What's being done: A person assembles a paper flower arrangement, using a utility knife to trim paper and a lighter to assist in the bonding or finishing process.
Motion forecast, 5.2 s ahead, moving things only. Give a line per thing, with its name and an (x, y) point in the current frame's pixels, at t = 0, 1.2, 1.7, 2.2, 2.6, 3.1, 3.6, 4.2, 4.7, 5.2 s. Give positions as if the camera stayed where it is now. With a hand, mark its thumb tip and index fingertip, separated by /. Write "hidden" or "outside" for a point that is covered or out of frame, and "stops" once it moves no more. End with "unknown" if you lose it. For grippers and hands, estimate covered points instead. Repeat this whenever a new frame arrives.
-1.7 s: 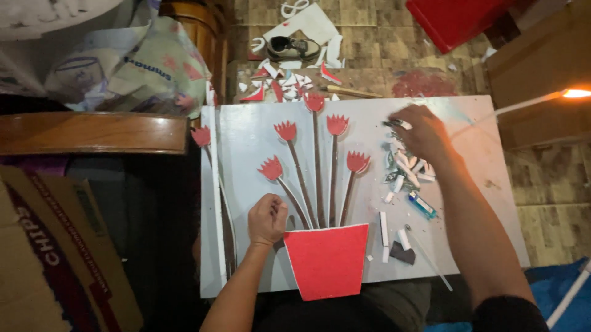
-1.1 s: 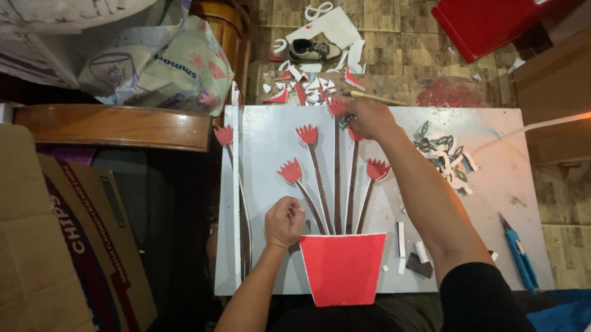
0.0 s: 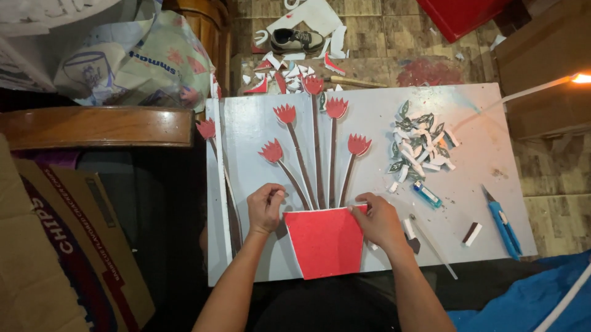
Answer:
green foam leaf: (322, 101) (322, 101) (322, 101) (322, 101) (322, 101) (322, 101) (321, 97) (376, 180) (383, 189) (383, 189)
long white foam strip: (372, 244) (406, 200) (412, 267) hidden hidden hidden hidden hidden hidden hidden
short white foam piece: (408, 229) (408, 229) (408, 229) (409, 227) (471, 281) hidden hidden hidden hidden hidden
left hand: (282, 192)/(285, 193) (286, 193)/(286, 195) (284, 195)/(287, 195) (285, 194)/(286, 195) (287, 194)/(287, 195) (287, 195)/(287, 195) (289, 195)/(287, 195) (285, 193)/(285, 193) (277, 184)/(282, 185) (374, 193)/(371, 186)
right hand: (352, 208)/(356, 200) (378, 208)/(380, 193) (400, 289)/(392, 269) (405, 229)/(410, 224) (479, 279)/(487, 276) (338, 107)/(331, 102) (326, 100)/(321, 92) (382, 183)/(378, 172) (468, 210)/(473, 202) (509, 229)/(509, 226)

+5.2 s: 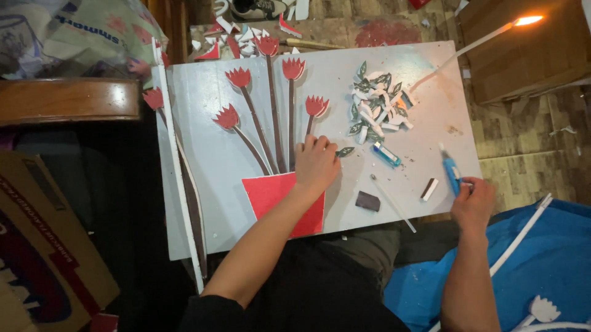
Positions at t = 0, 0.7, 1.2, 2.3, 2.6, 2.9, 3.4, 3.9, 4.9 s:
blue utility knife: (452, 173) (378, 186) (349, 183) (347, 176) (345, 176) (344, 173) (349, 184) (388, 209) (354, 194)
left hand: (335, 155)/(333, 150) (335, 160)/(332, 156) (337, 158)/(333, 157) (336, 158)/(332, 158) (337, 159)/(331, 158) (337, 159)/(331, 159) (337, 160)/(330, 156) (345, 165)/(342, 164) (345, 160)/(351, 159)
right hand: (465, 183)/(465, 181) (371, 202)/(383, 180) (349, 197)/(352, 176) (353, 195)/(351, 172) (353, 198)/(350, 174) (352, 198)/(349, 172) (358, 210)/(356, 186) (385, 224)/(394, 203) (358, 209)/(357, 187)

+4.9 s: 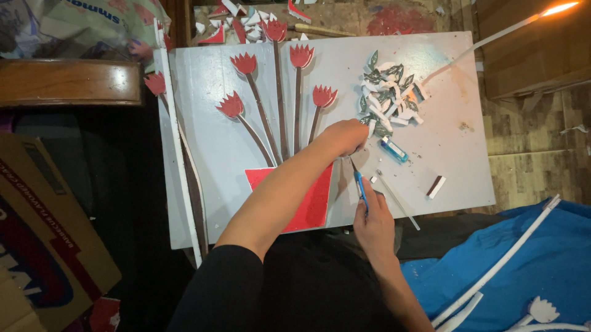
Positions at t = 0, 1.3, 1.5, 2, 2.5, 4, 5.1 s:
green foam leaf: hidden hidden hidden (343, 130) (320, 160) (283, 43) (283, 41)
left hand: (352, 151)/(357, 150) (353, 144)/(354, 146) (352, 145)/(354, 146) (345, 137)/(357, 129) (325, 171)/(337, 133) (228, 144)/(232, 141) (225, 144)/(231, 137)
right hand: (363, 202)/(363, 180) (362, 198)/(360, 173) (370, 216)/(366, 190) (349, 193)/(354, 177) (330, 173)/(327, 161) (290, 47)/(282, 39) (328, 19)/(326, 15)

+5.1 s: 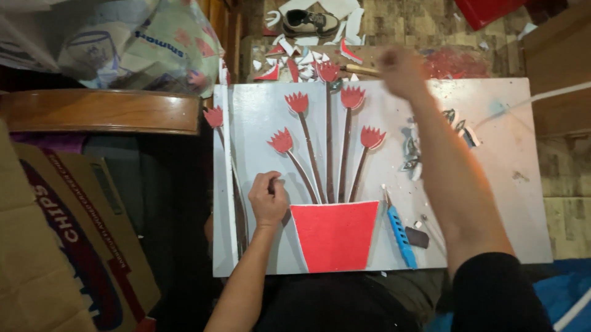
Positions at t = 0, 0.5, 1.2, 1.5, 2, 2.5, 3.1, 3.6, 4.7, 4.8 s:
green foam leaf: hidden hidden hidden hidden hidden (410, 167) (383, 176) (385, 179) stops
left hand: (273, 181)/(279, 176) (272, 178)/(277, 174) (273, 180)/(276, 178) (270, 177)/(273, 174) (273, 176)/(275, 174) (273, 176)/(274, 173) (277, 179)/(272, 172) (366, 183)/(374, 174) (384, 190)/(379, 177) (381, 187)/(378, 178)
right hand: (381, 66)/(380, 62) (424, 119)/(421, 112) (475, 123)/(475, 119) (471, 127)/(468, 121) (441, 135)/(440, 133) (412, 174)/(409, 162) (380, 182)/(383, 169) (390, 248)/(401, 223) (404, 237)/(411, 221) (401, 238)/(409, 220)

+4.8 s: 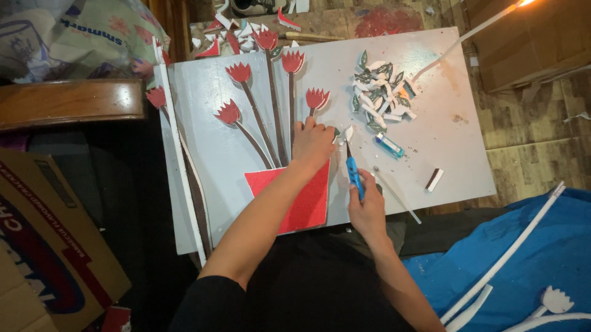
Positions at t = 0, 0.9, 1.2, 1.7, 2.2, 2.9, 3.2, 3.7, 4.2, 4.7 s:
blue utility knife: (355, 173) (356, 173) (356, 170) (353, 169) (354, 169) (351, 168) (349, 168) (347, 163) (346, 159) (354, 161)
right hand: (352, 187)/(358, 170) (351, 182)/(357, 171) (354, 177)/(356, 164) (352, 178)/(354, 165) (353, 177)/(354, 164) (349, 176)/(352, 160) (346, 178)/(350, 162) (347, 177)/(349, 160) (345, 174)/(349, 157) (354, 181)/(359, 159)

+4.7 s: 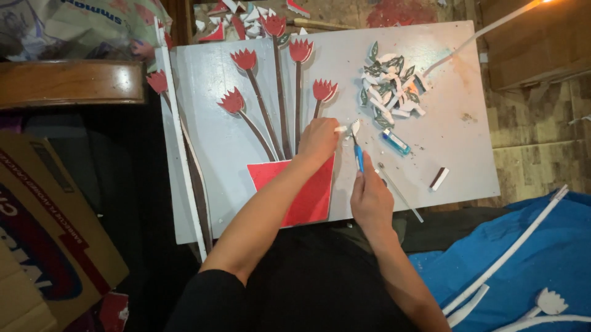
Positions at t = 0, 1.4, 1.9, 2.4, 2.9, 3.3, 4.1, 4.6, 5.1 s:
blue utility knife: (358, 155) (348, 152) (358, 158) (379, 133) (388, 156) (368, 178) (360, 165) (355, 162) (351, 158)
left hand: (334, 134)/(335, 134) (334, 133)/(334, 134) (334, 135)/(332, 132) (347, 138)/(347, 140) (339, 137)/(342, 131) (332, 142)/(336, 135) (331, 137)/(332, 135) (328, 132)/(333, 136) (333, 134)/(332, 137)
right hand: (358, 177)/(364, 154) (350, 169)/(353, 149) (355, 169)/(362, 151) (358, 136)/(368, 137) (364, 164)/(377, 164) (367, 193)/(374, 170) (362, 176)/(363, 156) (358, 177)/(358, 157) (355, 178)/(357, 156)

